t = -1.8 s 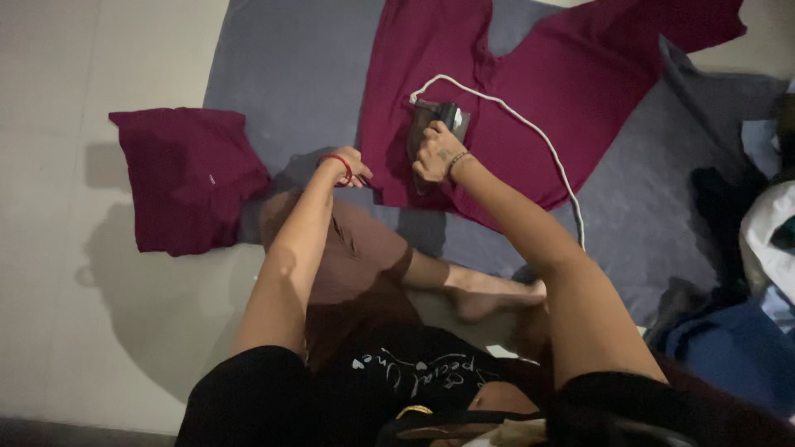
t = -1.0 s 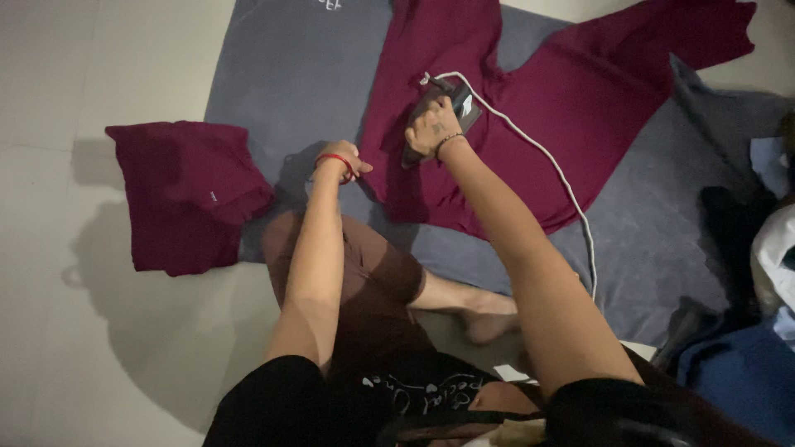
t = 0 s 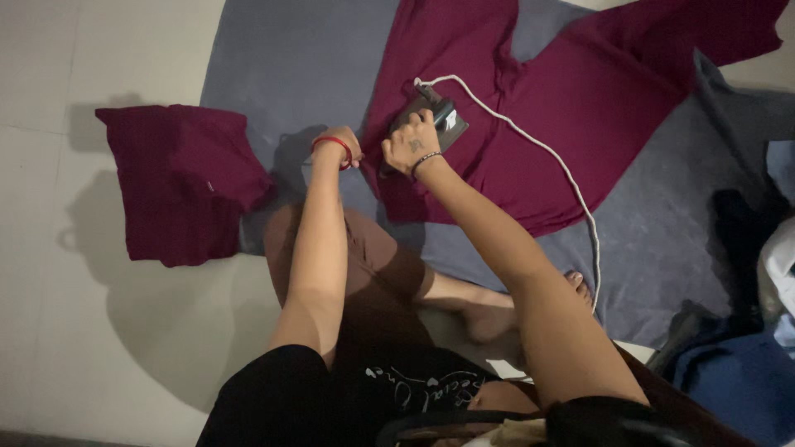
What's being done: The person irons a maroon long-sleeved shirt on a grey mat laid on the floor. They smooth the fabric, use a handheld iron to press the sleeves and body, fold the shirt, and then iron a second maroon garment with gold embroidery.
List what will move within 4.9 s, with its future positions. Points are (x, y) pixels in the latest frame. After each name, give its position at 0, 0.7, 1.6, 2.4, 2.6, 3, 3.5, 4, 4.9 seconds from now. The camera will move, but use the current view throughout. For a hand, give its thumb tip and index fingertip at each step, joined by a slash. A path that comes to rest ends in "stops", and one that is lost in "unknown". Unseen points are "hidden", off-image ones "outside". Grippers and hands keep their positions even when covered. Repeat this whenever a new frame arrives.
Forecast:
black corded clothes iron: (426, 129) (419, 150) (411, 148) (421, 80) (425, 90) (400, 160) (418, 127) (448, 102) (482, 97)
left hand: (355, 156)/(352, 164) (348, 104)/(344, 104) (333, 71)/(335, 72) (332, 62)/(335, 61) (336, 60)/(338, 59) (348, 76)/(343, 74) (359, 109)/(349, 102) (353, 76)/(346, 72) (370, 99)/(366, 94)
right hand: (387, 141)/(405, 145) (379, 165)/(395, 168) (368, 160)/(383, 166) (395, 78)/(411, 67) (412, 94)/(425, 71) (381, 183)/(395, 155) (388, 126)/(417, 118) (438, 49)/(445, 83) (522, 49)/(502, 72)

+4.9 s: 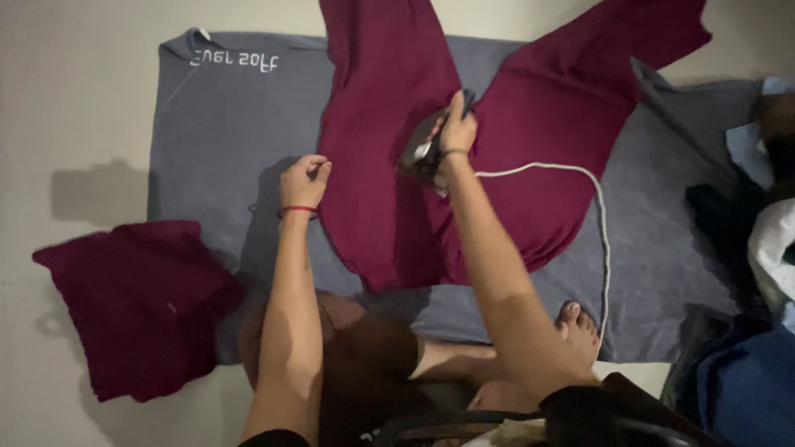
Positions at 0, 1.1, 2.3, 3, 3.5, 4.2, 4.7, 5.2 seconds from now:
black corded clothes iron: (435, 140) (409, 119) (398, 209) (393, 133) (349, 217) (329, 139) (378, 195) (414, 106)
left hand: (328, 164)/(323, 159) (427, 299)/(446, 250) (322, 147)/(325, 150) (309, 130)/(313, 132) (296, 150)/(295, 148) (280, 135)/(278, 132) (276, 141)/(275, 138) (298, 137)/(300, 134)
right hand: (461, 93)/(448, 114) (417, 66)/(415, 90) (407, 164)/(406, 183) (414, 79)/(409, 104) (364, 176)/(364, 195) (333, 95)/(335, 119) (400, 160)/(392, 176) (432, 63)/(423, 85)

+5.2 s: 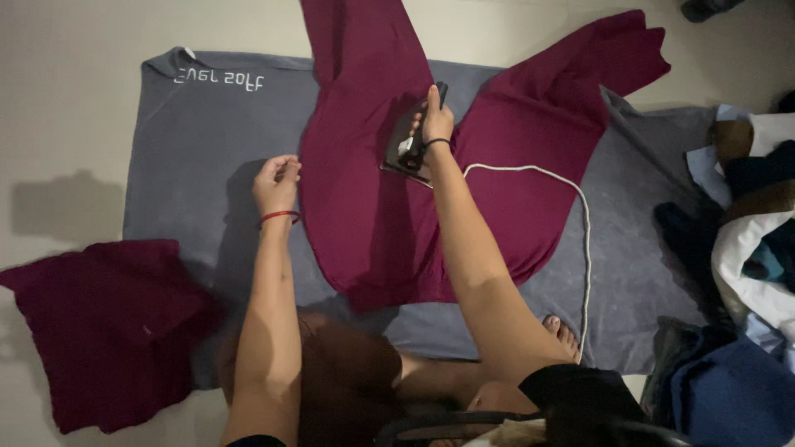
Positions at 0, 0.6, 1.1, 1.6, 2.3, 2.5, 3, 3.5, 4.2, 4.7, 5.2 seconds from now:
black corded clothes iron: (419, 137) (408, 249) (574, 222) (645, 238) (644, 250) stops
maroon trousers: (453, 168) (453, 168) (453, 168) (446, 172) (436, 181) (427, 187) (409, 191) (408, 220) (410, 220) (406, 217) (401, 210)
left hand: (295, 160)/(296, 157) (314, 169)/(311, 167) (432, 284)/(427, 261) (448, 308)/(471, 286) (453, 280)/(461, 257) (455, 186)/(455, 168) (411, 176)/(395, 157) (383, 199)/(381, 188) (385, 198)/(369, 187) (411, 242)/(403, 238) (439, 326)/(444, 310)
right hand: (436, 88)/(425, 108) (408, 199)/(404, 214) (560, 208)/(573, 196) (594, 234)/(615, 225) (519, 234)/(545, 234) (517, 233)/(547, 232) (500, 251)/(507, 259) (422, 306)/(425, 308) (425, 330)/(418, 309) (443, 290)/(437, 288) (470, 266)/(475, 260)

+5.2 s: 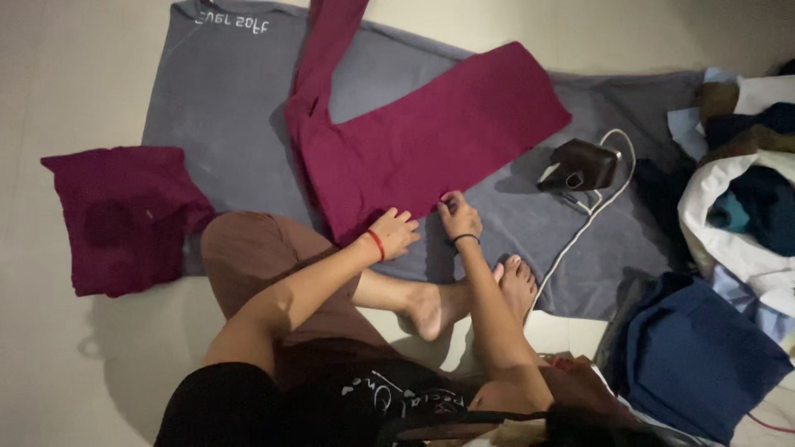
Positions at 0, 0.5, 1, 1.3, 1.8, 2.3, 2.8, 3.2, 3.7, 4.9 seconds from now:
black corded clothes iron: (579, 169) (579, 169) (571, 173) (429, 174) (384, 155) (389, 139) (412, 195) (376, 153) (388, 151) (435, 154)
left hand: (406, 254)/(412, 241) (385, 194)/(386, 187) (359, 139)/(362, 129) (335, 112)/(345, 108) (318, 112)/(340, 114) (314, 135)/(332, 130) (312, 128)/(332, 124) (294, 133)/(311, 125) (303, 117)/(311, 112) (381, 122)/(375, 117)
right hand: (439, 205)/(445, 201) (536, 194)/(568, 201) (584, 161)/(578, 168) (438, 155)/(436, 164) (371, 135)/(385, 145) (375, 113)/(393, 112) (400, 175)/(418, 167) (356, 131)/(373, 133) (370, 127)/(389, 125) (423, 127)/(439, 129)

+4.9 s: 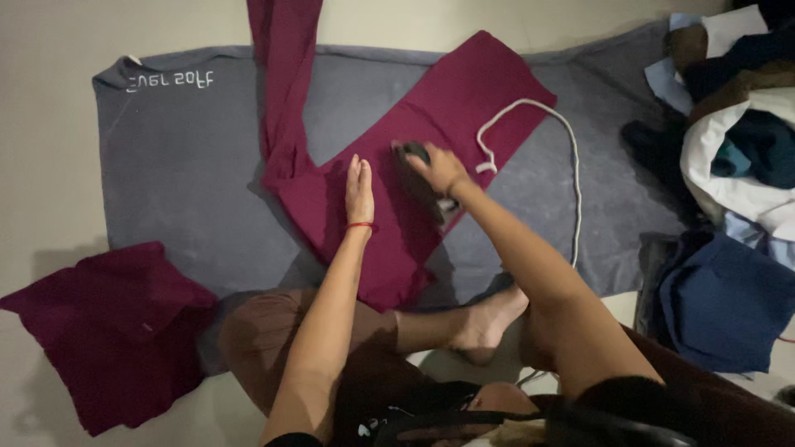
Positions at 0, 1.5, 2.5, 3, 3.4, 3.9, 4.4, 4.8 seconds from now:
black corded clothes iron: (426, 183) (447, 143) (464, 73) (485, 118) (485, 92) (478, 87) (437, 108) (480, 67)
left hand: (364, 164)/(355, 155) (390, 110)/(392, 92) (397, 112)/(382, 78) (410, 189)/(400, 158) (411, 190)/(396, 159) (387, 159)/(372, 144) (387, 169)/(374, 148) (398, 174)/(378, 147)
right hand: (407, 157)/(423, 152) (432, 117)/(448, 113) (451, 40)/(466, 35) (477, 80)/(494, 84) (484, 46)/(500, 57) (493, 29)/(486, 54) (461, 55)/(449, 75) (507, 14)/(493, 34)

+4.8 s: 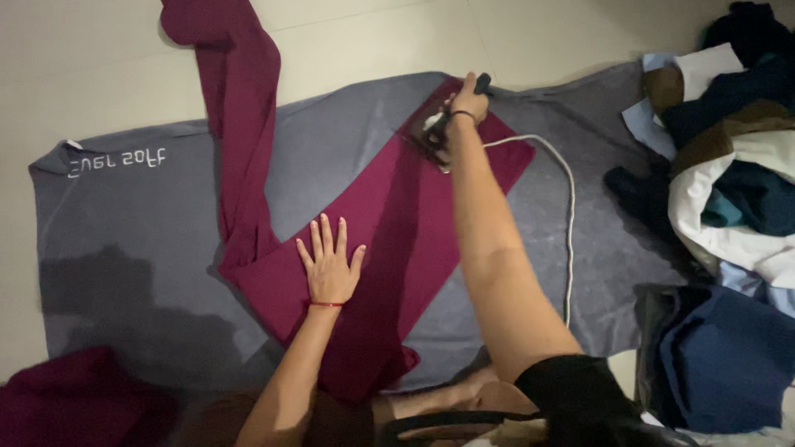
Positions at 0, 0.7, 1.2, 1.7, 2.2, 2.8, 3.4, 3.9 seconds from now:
black corded clothes iron: (447, 124) (431, 230) (491, 180) (502, 181) (414, 276) (493, 168) (390, 248) (381, 196)
left hand: (362, 248)/(339, 219) (365, 251)/(349, 222) (367, 251)/(351, 222) (366, 253)/(349, 225) (347, 241)/(337, 222) (349, 241)/(334, 222) (281, 232)/(288, 217) (283, 228)/(295, 213)
right hand: (471, 73)/(459, 92) (450, 185)/(443, 204) (526, 136)/(514, 152) (529, 132)/(516, 152) (435, 233)/(429, 249) (532, 124)/(512, 143) (396, 203)/(394, 224) (381, 148)/(385, 167)

